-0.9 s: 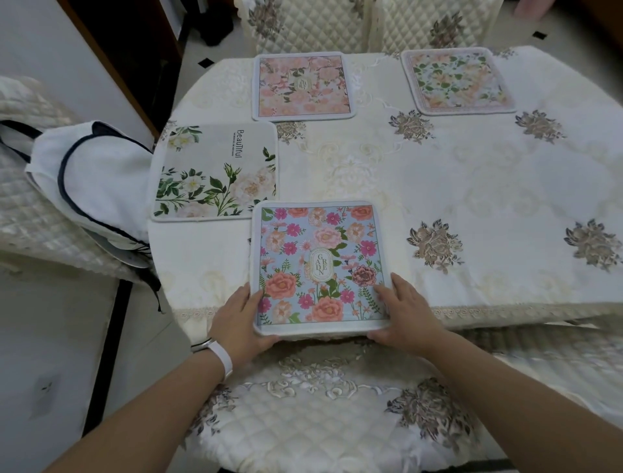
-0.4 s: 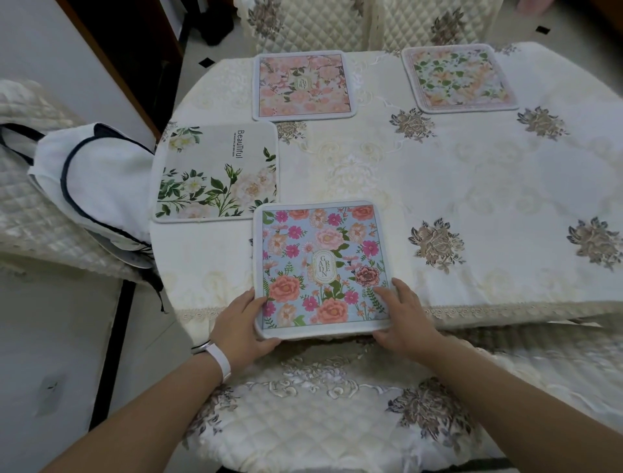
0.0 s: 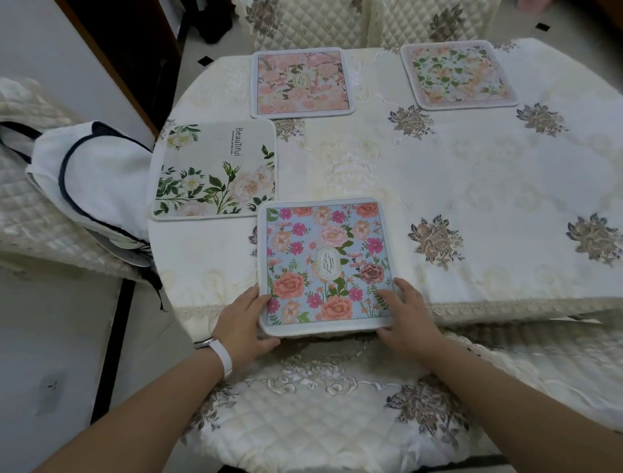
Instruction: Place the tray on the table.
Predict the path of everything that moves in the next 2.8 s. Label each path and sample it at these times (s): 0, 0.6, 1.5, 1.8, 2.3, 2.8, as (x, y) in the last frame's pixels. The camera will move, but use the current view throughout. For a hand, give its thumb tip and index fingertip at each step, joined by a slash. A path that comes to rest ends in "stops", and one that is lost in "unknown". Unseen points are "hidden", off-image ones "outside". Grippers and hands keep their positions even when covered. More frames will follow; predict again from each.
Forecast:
blue floral square tray: (327, 266) (341, 256) (338, 257) (324, 255) (323, 256) (344, 257)
left hand: (282, 342)/(269, 295) (295, 327)/(280, 284) (296, 327)/(282, 293) (282, 325)/(272, 293) (272, 328)/(263, 294) (309, 279)/(285, 255)
right hand: (379, 328)/(379, 290) (390, 317)/(393, 282) (388, 318)/(386, 287) (373, 317)/(372, 288) (372, 318)/(370, 288) (402, 246)/(396, 226)

